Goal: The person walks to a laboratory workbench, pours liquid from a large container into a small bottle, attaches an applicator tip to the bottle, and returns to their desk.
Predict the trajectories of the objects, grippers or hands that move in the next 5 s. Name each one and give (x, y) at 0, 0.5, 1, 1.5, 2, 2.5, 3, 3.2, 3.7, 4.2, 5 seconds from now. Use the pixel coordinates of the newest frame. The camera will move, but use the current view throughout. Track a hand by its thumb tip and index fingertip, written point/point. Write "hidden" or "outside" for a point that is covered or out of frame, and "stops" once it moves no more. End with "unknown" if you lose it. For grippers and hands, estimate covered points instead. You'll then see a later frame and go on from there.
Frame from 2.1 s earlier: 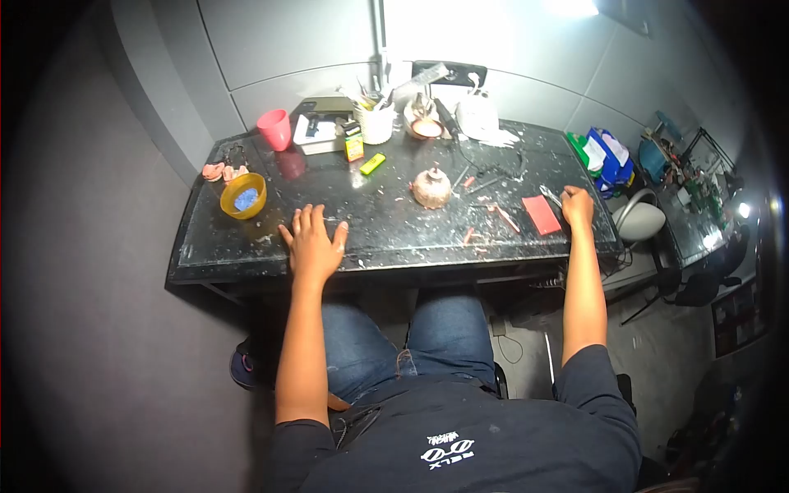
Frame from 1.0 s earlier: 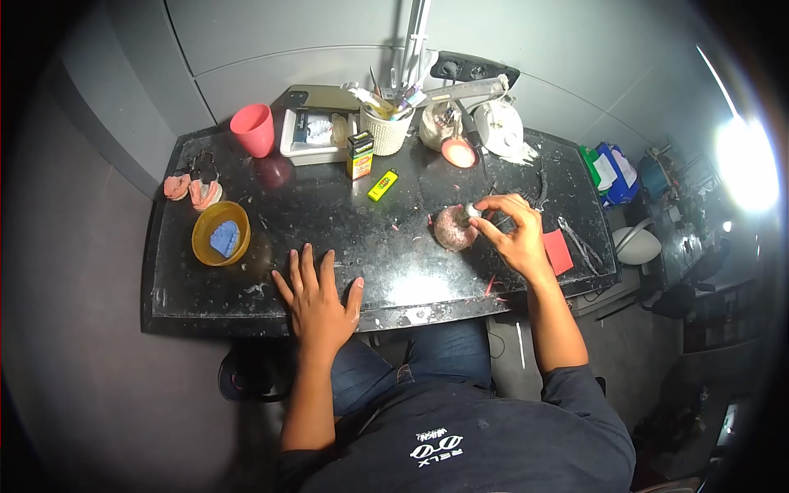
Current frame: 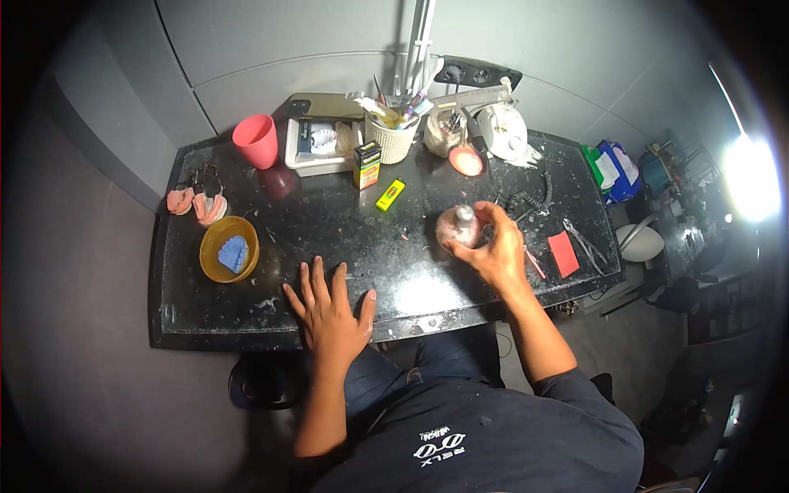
round wax-covered spirit lamp: (459, 228) (423, 209) stops
long red wax strip: (534, 263) (534, 263) (534, 263) (534, 263) (534, 263) (521, 250) (507, 268) (500, 273) (491, 279) (498, 271) (500, 249)
short red wax strip: (499, 290) (499, 290) (499, 290) (499, 290) (499, 290) (499, 290) (499, 290) (499, 290) (504, 277) (508, 264) hidden
right hand: (451, 241)/(478, 203) (491, 212)/(496, 206) (476, 230)/(470, 221) (490, 208)/(484, 197) (551, 229)/(552, 219) (537, 253)/(533, 247) (521, 271)/(520, 264) (515, 282)/(512, 272) (511, 281)/(501, 274) (520, 271)/(511, 260) (519, 252)/(513, 246)

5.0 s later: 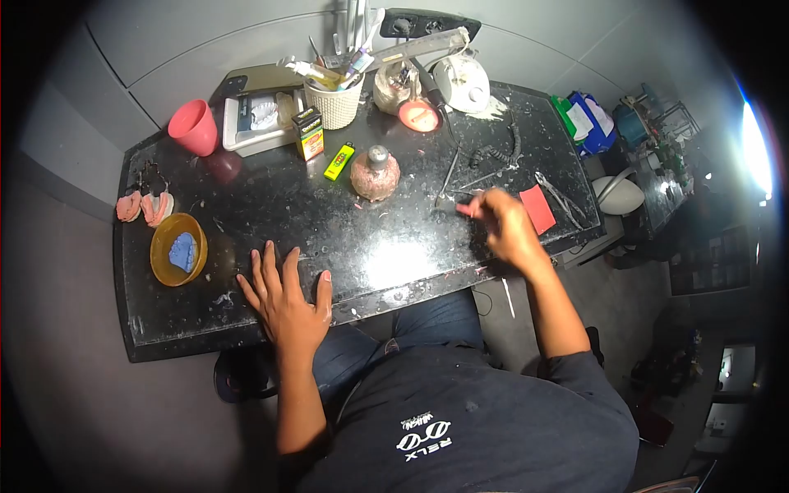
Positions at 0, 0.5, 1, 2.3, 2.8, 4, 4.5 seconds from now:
round wax-covered spirit lamp: (375, 174) (375, 174) (375, 174) (375, 174) (375, 174) (375, 174) (376, 152)
long red wax strip: (466, 210) (412, 114) stops
right hand: (488, 211)/(480, 205) (450, 113)/(435, 99) (512, 220)/(514, 208) (488, 266)/(489, 263) (491, 234)/(492, 232) (436, 113)/(431, 100) (377, 166)/(405, 156)

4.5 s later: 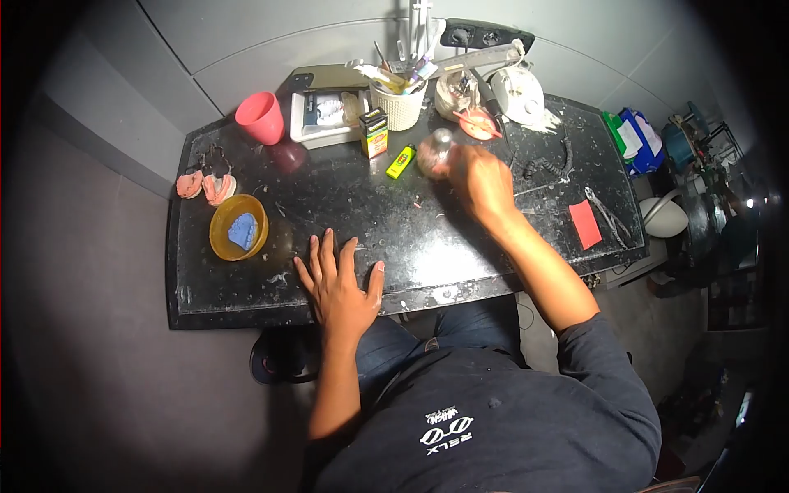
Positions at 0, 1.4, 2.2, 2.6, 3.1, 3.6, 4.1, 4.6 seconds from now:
yellow-green lighter: (401, 161) (415, 187) (420, 184) stops
dental articulator with pink casts: (206, 182) (206, 182) (206, 182) (206, 182) (206, 182) (206, 182) (206, 182) (220, 189)
left hand: (378, 264)/(353, 237) (376, 265)/(351, 241) (368, 263)/(344, 241) (363, 310)/(344, 282) (304, 308)/(306, 294) (476, 326)/(466, 298) (255, 155)/(251, 170) (222, 172)/(205, 163)
right hand: (437, 169)/(463, 161) (431, 218)/(436, 192) (477, 259)/(480, 253) (522, 253)/(526, 252) (566, 397)/(564, 400) (489, 478)/(486, 480) (573, 430)/(569, 430) (541, 486)/(539, 489)

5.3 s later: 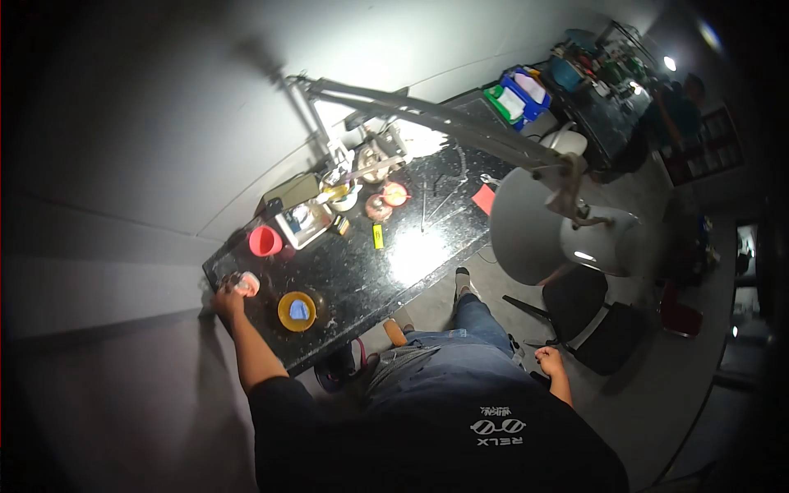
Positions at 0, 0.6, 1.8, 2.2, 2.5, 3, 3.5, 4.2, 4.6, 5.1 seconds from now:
dental articulator with pink casts: (242, 283) (298, 316) (644, 215) (669, 196) (674, 197) (689, 187) (698, 171) (689, 141) (650, 106) (632, 90)
left hand: (228, 277)/(226, 276) (284, 309)/(278, 310) (643, 201)/(648, 196) (671, 189)/(672, 188) (677, 192)/(675, 192) (690, 181)/(689, 182) (699, 165)/(698, 167) (689, 136)/(688, 137) (650, 105)/(650, 107) (634, 89)/(631, 91)
right hand: (537, 349)/(536, 349) (531, 339)/(533, 343) (556, 330)/(554, 332) (604, 290)/(601, 290) (625, 281)/(625, 279) (675, 257)/(673, 257) (657, 254)/(655, 257) (675, 227)/(674, 229) (685, 172)/(683, 172) (672, 163)/(671, 165)

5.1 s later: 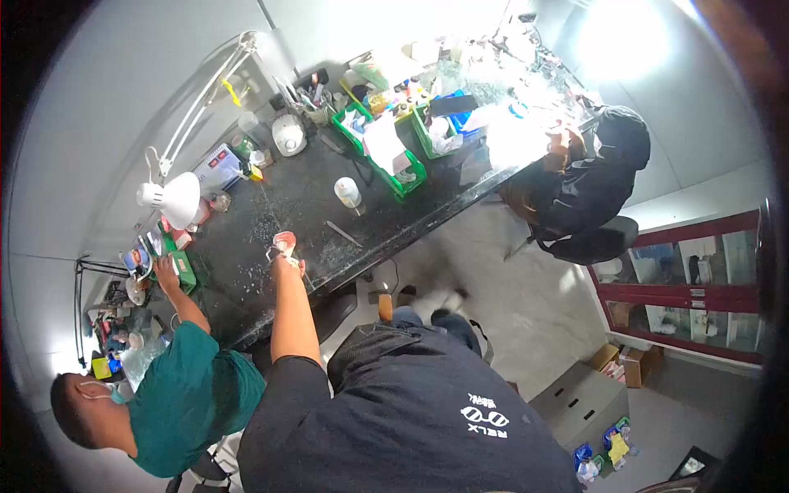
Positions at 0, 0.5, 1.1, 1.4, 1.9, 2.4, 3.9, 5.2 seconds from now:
small translucent needle-tip bottle: hidden hidden hidden hidden hidden (426, 123) (436, 154) (462, 160)
bright pink bottle with black nozzle: hidden hidden (411, 91) (411, 91) (411, 91) (411, 91) (403, 196) (432, 202)
pale squeeze bottle with black nozzle: hidden hidden (387, 116) (387, 116) (387, 116) (387, 116) (389, 112) (431, 145)
left hand: (281, 250)/(285, 252) (283, 238)/(286, 240) (313, 319)/(316, 319) (360, 356)/(362, 352) (319, 217)/(314, 224) (437, 127)/(431, 127) (447, 151)/(438, 145) (471, 158)/(468, 159)
right hand: (496, 380)/(496, 381) (515, 255)/(516, 260) (428, 94)/(431, 88) (416, 91)/(416, 91) (430, 39)/(429, 42) (448, 65)/(435, 65) (392, 113)/(385, 100) (460, 147)/(448, 154)

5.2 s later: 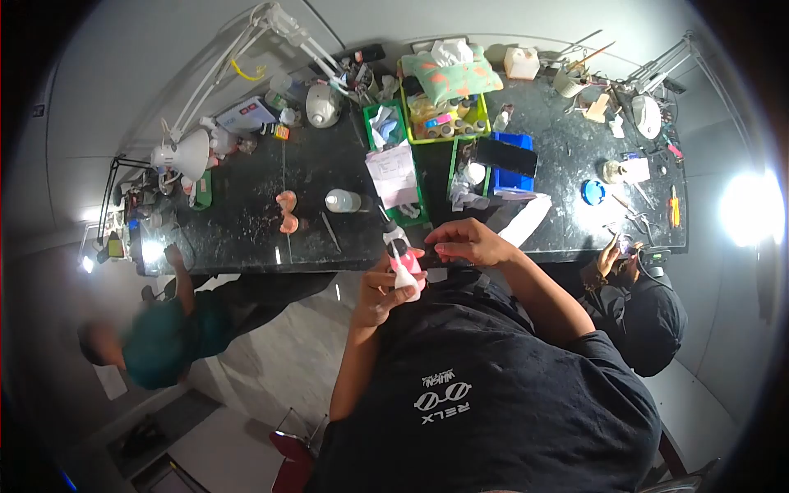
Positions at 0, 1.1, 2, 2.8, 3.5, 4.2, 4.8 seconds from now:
small translucent needle-tip bottle: (406, 281) (282, 458) (244, 465) (156, 399) (122, 339) (108, 286) (108, 280)
bright pink bottle with black nozzle: (406, 261) (307, 427) (274, 453) (177, 388) (136, 332) (119, 287) (119, 280)
pale squeeze bottle with black nozzle: (394, 238) (269, 454) (243, 467) (151, 394) (119, 333) (109, 278) (110, 270)
left hand: (415, 287)/(418, 281) (282, 457)/(282, 453) (243, 463)/(243, 462) (155, 400)/(156, 397) (123, 339)/(123, 335) (107, 286)/(111, 283) (107, 279)/(112, 276)
right hand: (439, 245)/(429, 240) (330, 354)/(335, 354) (239, 393)/(240, 390) (232, 346)/(236, 342) (169, 307)/(172, 306) (162, 180)/(165, 175) (130, 194)/(132, 191)

